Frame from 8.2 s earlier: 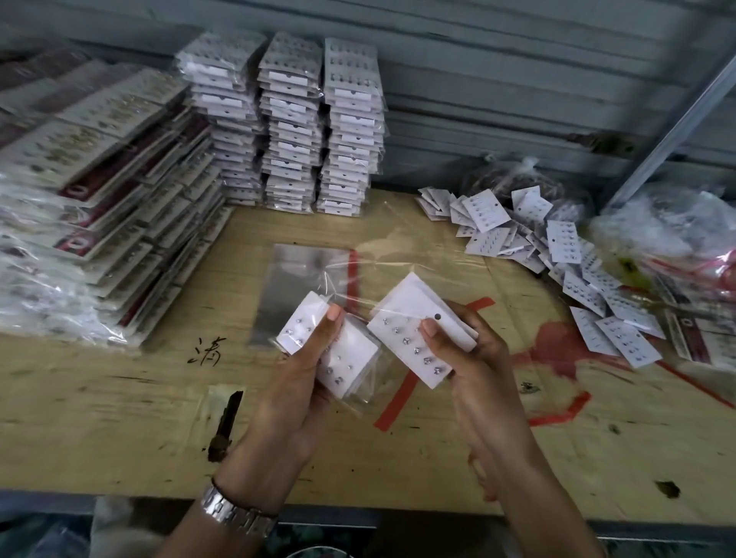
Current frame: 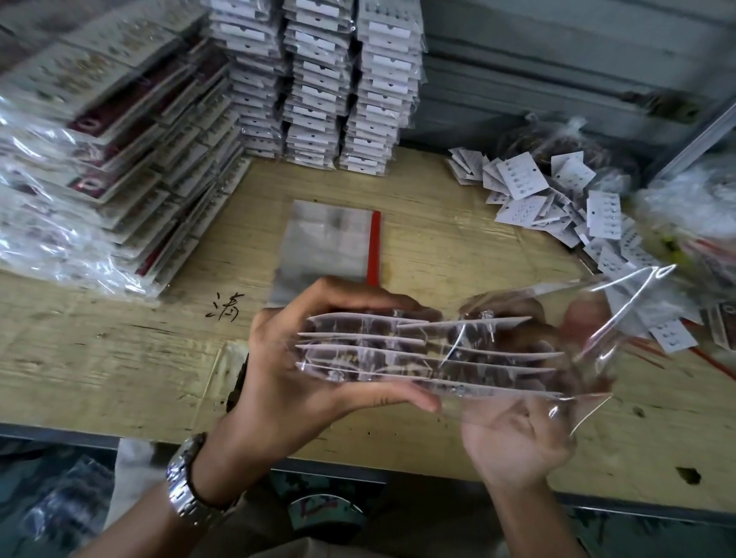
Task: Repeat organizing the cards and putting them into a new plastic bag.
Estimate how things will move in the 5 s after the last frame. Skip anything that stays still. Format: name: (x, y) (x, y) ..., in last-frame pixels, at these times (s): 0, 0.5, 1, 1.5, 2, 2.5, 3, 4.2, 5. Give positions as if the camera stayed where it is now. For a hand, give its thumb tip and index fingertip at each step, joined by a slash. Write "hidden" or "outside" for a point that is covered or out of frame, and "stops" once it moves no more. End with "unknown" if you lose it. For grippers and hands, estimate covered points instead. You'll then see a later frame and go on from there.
clear plastic bag with red strip: hidden hidden (479, 354) (444, 330) (449, 325) (436, 335) (410, 339) (402, 319) (395, 320)
stack of white earring cards: hidden hidden (362, 353) (333, 331) (359, 336) (361, 338) (350, 344) (353, 336) (347, 344)
stack of white earring cards: hidden hidden (479, 360) (454, 348) (448, 345) (444, 339) (406, 310) (385, 299) (382, 298)

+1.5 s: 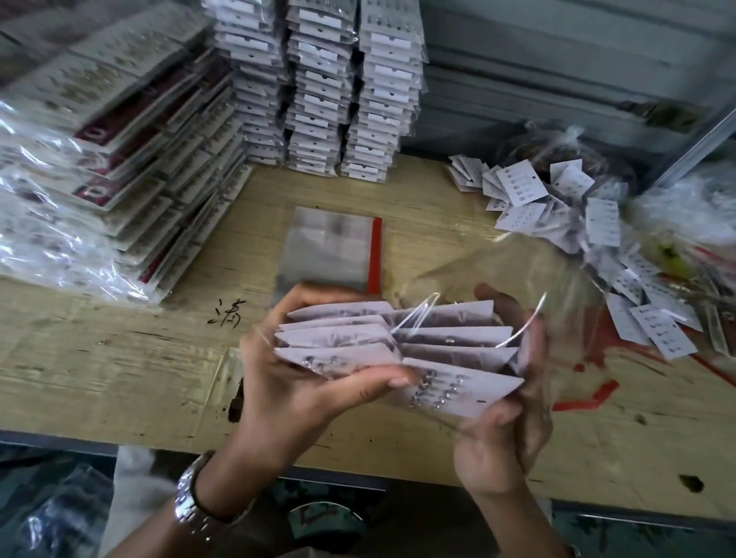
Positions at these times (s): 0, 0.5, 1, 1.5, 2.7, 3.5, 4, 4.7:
clear plastic bag with red strip: (449, 339) (452, 333) (440, 344) (413, 346) (405, 326) (398, 328) (400, 341) (393, 331)
stack of white earring cards: (338, 341) (363, 344) (365, 346) (353, 351) (356, 344) (350, 352) (350, 349) (332, 337)
stack of white earring cards: (458, 357) (451, 353) (448, 347) (408, 318) (388, 306) (385, 306) (385, 305) (378, 307)
left hand: (405, 363)/(370, 294) (416, 344)/(405, 300) (413, 330)/(405, 314) (381, 312)/(403, 320) (364, 309)/(390, 329) (365, 309)/(389, 331) (355, 308)/(384, 330) (360, 305)/(374, 298)
right hand: (506, 376)/(516, 302) (470, 335)/(480, 293) (459, 318)/(469, 284) (425, 334)/(417, 280) (392, 279)/(386, 280) (382, 288)/(387, 261) (388, 313)/(394, 263) (403, 331)/(404, 267)

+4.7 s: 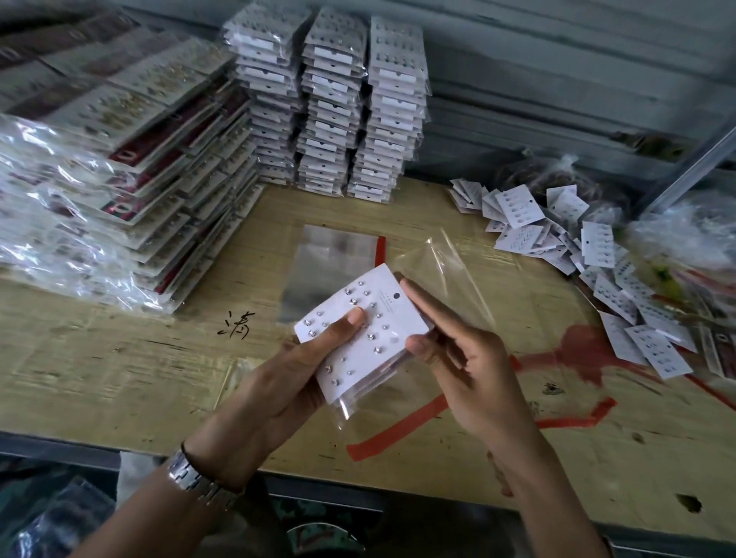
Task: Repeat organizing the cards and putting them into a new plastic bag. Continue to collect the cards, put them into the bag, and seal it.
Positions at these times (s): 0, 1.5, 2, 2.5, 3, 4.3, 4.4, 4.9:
clear plastic bag with red strip: (397, 343) (408, 346) (413, 344) (411, 346) (389, 365) (389, 394) (390, 394) (392, 378)
stack of white earring cards: (339, 347) (347, 353) (347, 348) (343, 350) (331, 351) (330, 371) (331, 371) (343, 373)
stack of white earring cards: (383, 320) (387, 323) (390, 323) (388, 326) (387, 342) (384, 367) stops
left hand: (366, 317)/(379, 312) (372, 321)/(388, 331) (381, 324)/(396, 324) (379, 334)/(387, 328) (376, 349)/(369, 328) (369, 367)/(371, 347) (371, 365)/(373, 345) (400, 330)/(381, 272)
right hand: (407, 343)/(408, 283) (400, 356)/(420, 290) (406, 354)/(429, 295) (404, 366)/(428, 311) (414, 366)/(445, 302) (417, 373)/(455, 372) (417, 368)/(458, 371) (413, 353)/(442, 360)

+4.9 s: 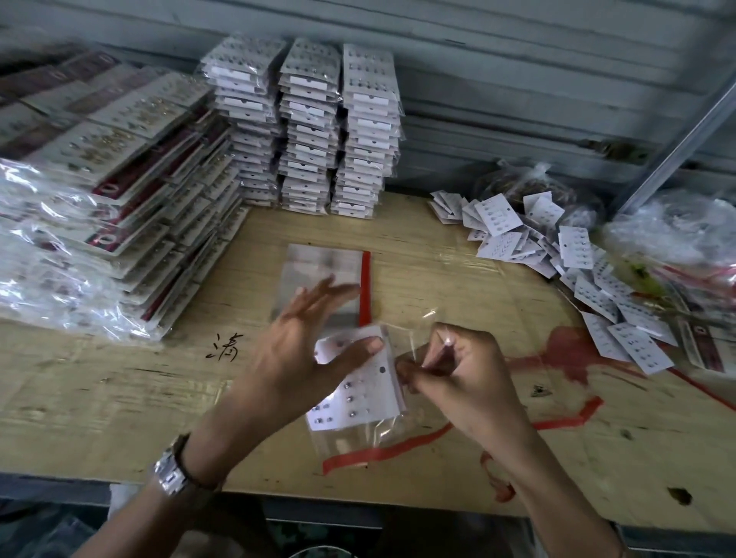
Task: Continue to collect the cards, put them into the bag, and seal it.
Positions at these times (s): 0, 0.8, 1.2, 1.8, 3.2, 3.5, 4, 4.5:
clear plastic bag with red strip: (377, 391) (382, 406) (375, 359) (343, 327) (330, 331) stops
stack of white earring cards: (329, 389) (332, 428) (336, 405) (324, 378) (317, 385) stops
stack of white earring cards: (371, 377) (373, 394) (351, 359) (324, 328) (312, 336) stops
white earring card: (499, 246) (499, 246) (499, 246) (496, 246) (441, 336) stops
white earring card: hidden hidden hidden hidden (507, 245) (508, 246) (481, 254) (456, 294)
left hand: (381, 343)/(362, 287) (399, 364)/(385, 370) (352, 323)/(365, 338) (314, 302)/(338, 315) (289, 319)/(326, 332) stops
right hand: (398, 365)/(425, 370) (403, 369)/(431, 360) (500, 283)/(492, 289) (498, 258)/(498, 268) (516, 249)/(524, 243) (523, 250)/(520, 237) (504, 263)/(501, 253) (496, 305)/(480, 288)

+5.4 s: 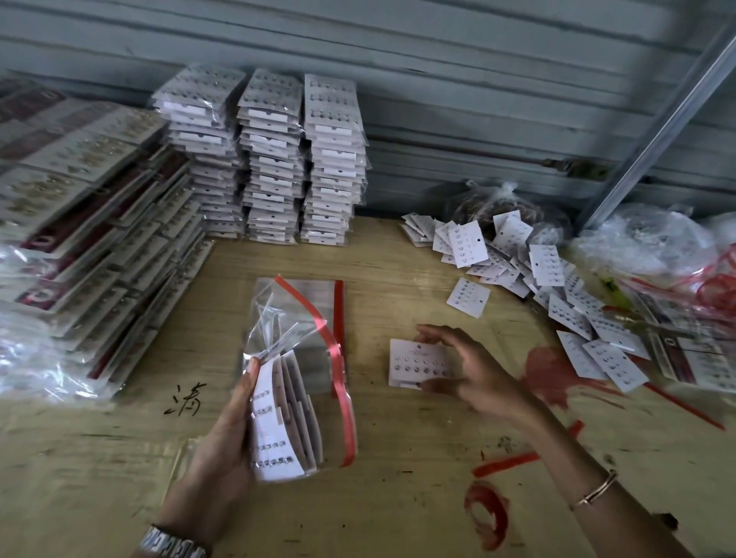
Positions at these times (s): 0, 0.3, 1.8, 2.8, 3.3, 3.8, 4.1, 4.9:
white earring card: (468, 297) (468, 297) (454, 294) (449, 320) (420, 365) stops
right hand: (422, 389)/(418, 330) (420, 393)/(418, 333) (452, 291)/(452, 295) (441, 336)/(449, 304) (422, 386)/(419, 334) (428, 376)/(427, 332) (508, 305)/(506, 307) (516, 295)/(509, 307)

